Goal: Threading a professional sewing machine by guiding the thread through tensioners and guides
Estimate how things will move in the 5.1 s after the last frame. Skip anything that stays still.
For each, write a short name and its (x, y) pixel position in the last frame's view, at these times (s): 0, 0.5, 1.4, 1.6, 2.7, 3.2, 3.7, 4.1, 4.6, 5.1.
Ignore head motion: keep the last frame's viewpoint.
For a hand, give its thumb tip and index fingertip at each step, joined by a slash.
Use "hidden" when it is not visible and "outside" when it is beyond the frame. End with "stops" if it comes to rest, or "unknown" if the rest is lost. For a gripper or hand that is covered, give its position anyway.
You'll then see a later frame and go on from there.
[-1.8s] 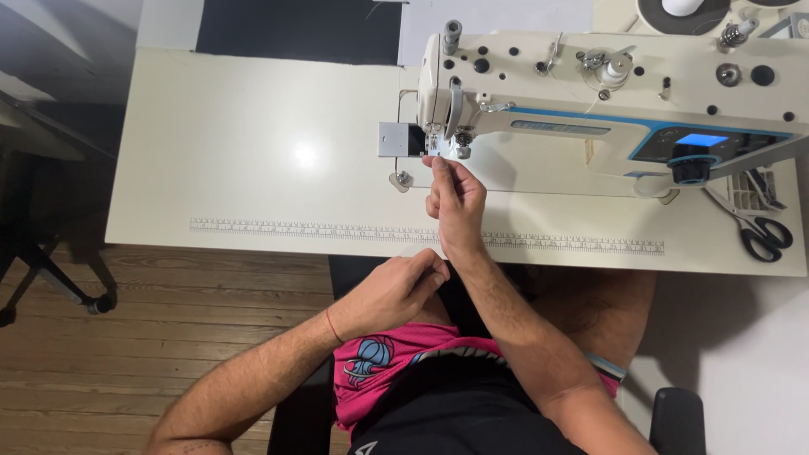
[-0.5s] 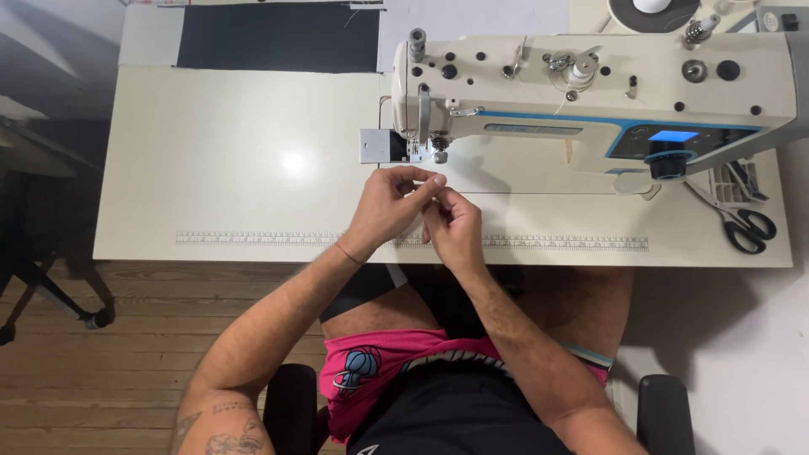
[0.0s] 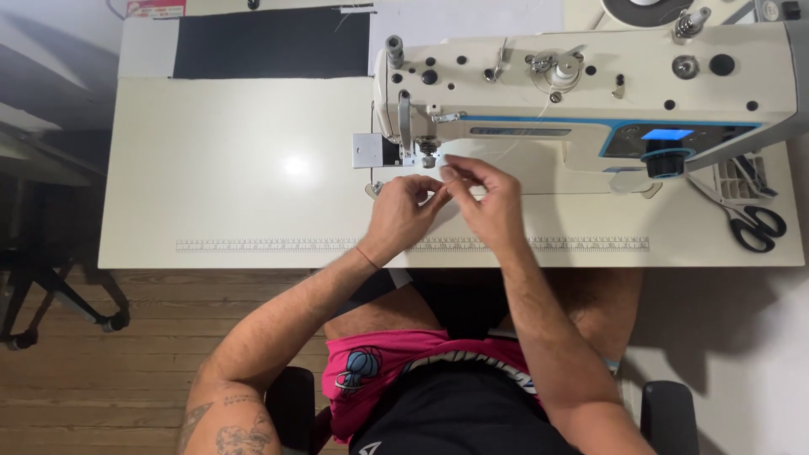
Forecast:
white sewing thread: (453, 174) (432, 174) (423, 180) (424, 181) (411, 167) (417, 163) (433, 167) (453, 174) (421, 177) (382, 201)
left hand: (451, 188)/(447, 196) (439, 184)/(436, 193) (428, 186)/(427, 197) (427, 188)/(426, 198) (378, 167)/(385, 178) (385, 161)/(391, 169) (419, 173)/(420, 171) (458, 194)/(454, 193) (423, 216)/(426, 210) (373, 240)/(372, 240)
right hand: (442, 172)/(444, 161) (428, 164)/(429, 160) (415, 165)/(418, 163) (423, 164)/(422, 162) (432, 185)/(439, 165) (440, 168)/(437, 159) (435, 172)/(443, 154) (438, 159)/(443, 148) (418, 155)/(420, 154) (389, 196)/(386, 186)

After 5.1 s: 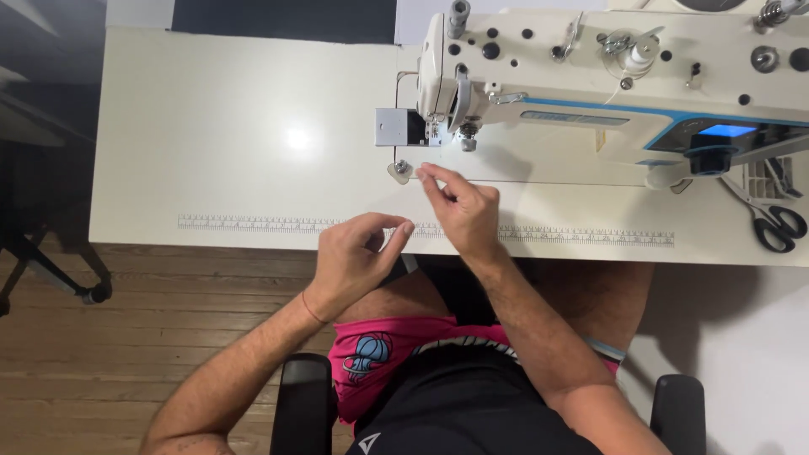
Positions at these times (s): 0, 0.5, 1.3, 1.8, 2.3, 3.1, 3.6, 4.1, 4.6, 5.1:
white sewing thread: (417, 182) (425, 169) (430, 172) (447, 166) (478, 162) (480, 159) (471, 161) (457, 153) (464, 170) (491, 168)
left hand: (407, 224)/(405, 223) (420, 172)/(415, 159) (430, 146)/(435, 146) (437, 161)/(444, 157) (473, 190)/(479, 186) (460, 198)/(461, 197) (449, 202)/(453, 203) (419, 190)/(421, 192) (442, 221)/(435, 223) (452, 193)/(447, 220)
right hand: (422, 176)/(421, 167) (432, 176)/(428, 170) (424, 194)/(424, 190) (446, 199)/(443, 187) (476, 152)/(470, 141) (493, 128)/(496, 129) (491, 135)/(492, 129) (480, 138)/(482, 133) (489, 136)/(496, 131) (526, 168)/(520, 161)

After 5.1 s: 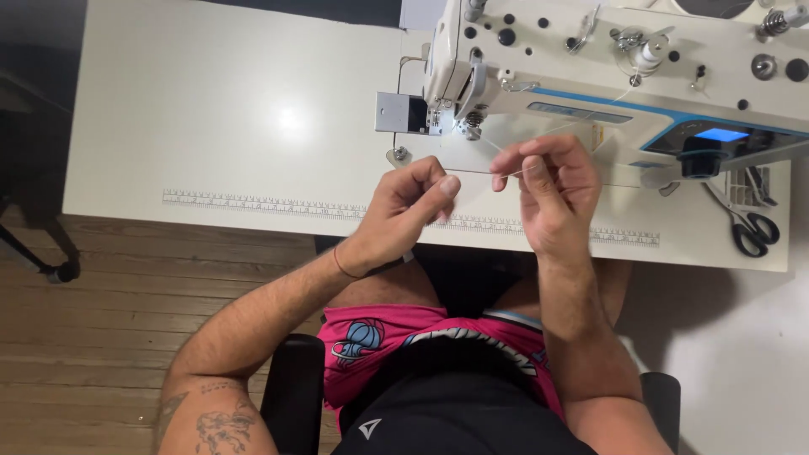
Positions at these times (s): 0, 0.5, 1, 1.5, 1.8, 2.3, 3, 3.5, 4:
white sewing thread: (496, 157) (502, 159) (494, 137) (487, 141) (491, 141) (485, 122) (511, 97) (517, 106) (531, 133)
left hand: (456, 180)/(448, 206) (470, 147)/(476, 137) (470, 132)/(480, 118) (468, 122)/(476, 108) (474, 115)/(452, 125) (466, 119)/(439, 138) (470, 113)/(439, 143) (470, 127)/(430, 152) (463, 119)/(442, 138)
right hand: (530, 158)/(525, 151) (550, 188)/(505, 193) (494, 153)/(498, 141) (488, 141)/(484, 146) (495, 140)/(489, 144) (492, 119)/(483, 118) (518, 74)/(524, 79) (537, 85)/(536, 96) (539, 113)/(544, 124)

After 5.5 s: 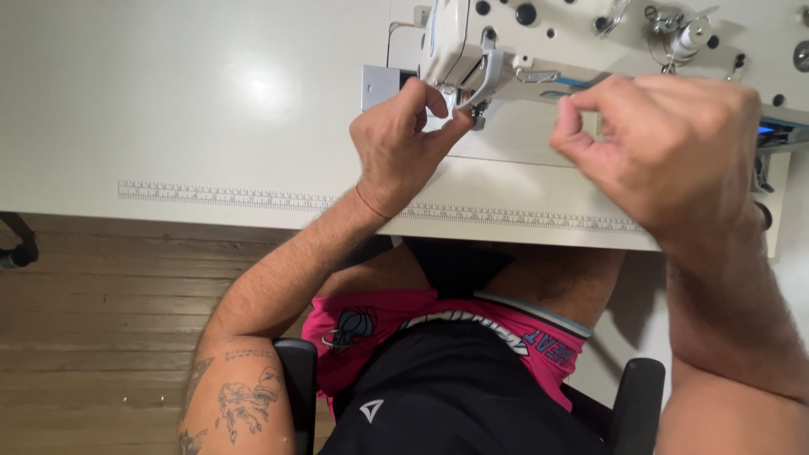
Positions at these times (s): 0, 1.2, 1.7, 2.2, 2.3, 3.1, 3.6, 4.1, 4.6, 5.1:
white sewing thread: (544, 114) (549, 67) hidden hidden hidden hidden hidden (506, 294) (528, 332) (475, 229)
left hand: (459, 104)/(433, 118) (471, 199)/(439, 192) (429, 215)/(370, 236) (372, 274)/(312, 287) (347, 322)/(319, 305) outside outside (492, 255)/(470, 260) (516, 327)/(504, 315) (476, 243)/(473, 236)
right hand: (578, 89)/(588, 118) (608, 39)/(604, 84) outside/(560, 15) (653, 129)/(658, 131) (640, 234)/(638, 223) (528, 367)/(527, 334) (654, 214)/(666, 194) (518, 246)/(512, 250) (539, 259)/(538, 207) (469, 230)/(464, 212)

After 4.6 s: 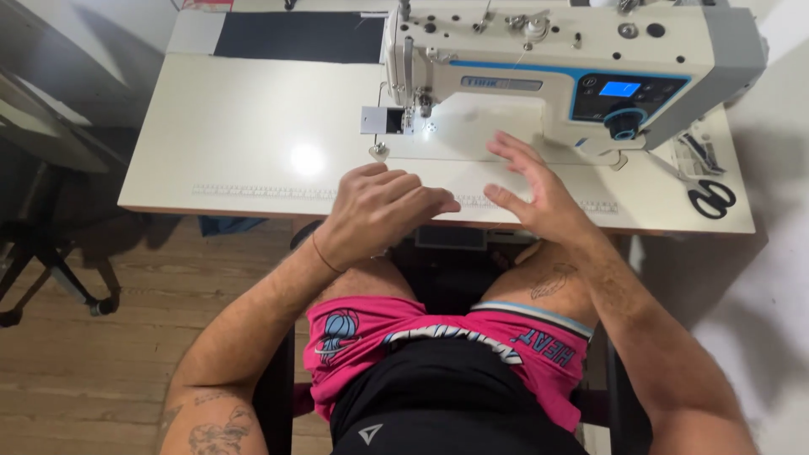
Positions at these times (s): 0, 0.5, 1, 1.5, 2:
white sewing thread: (461, 210) (431, 168) (412, 117) (428, 69) (415, 71)
left hand: (448, 202)/(442, 199) (427, 166)/(424, 163) (390, 113)/(391, 110) (381, 73)/(374, 64) (392, 75)/(392, 63)
right hand: (489, 195)/(483, 159) (430, 176)/(427, 168) (415, 126)/(413, 112) (424, 75)/(428, 75) (419, 71)/(427, 74)

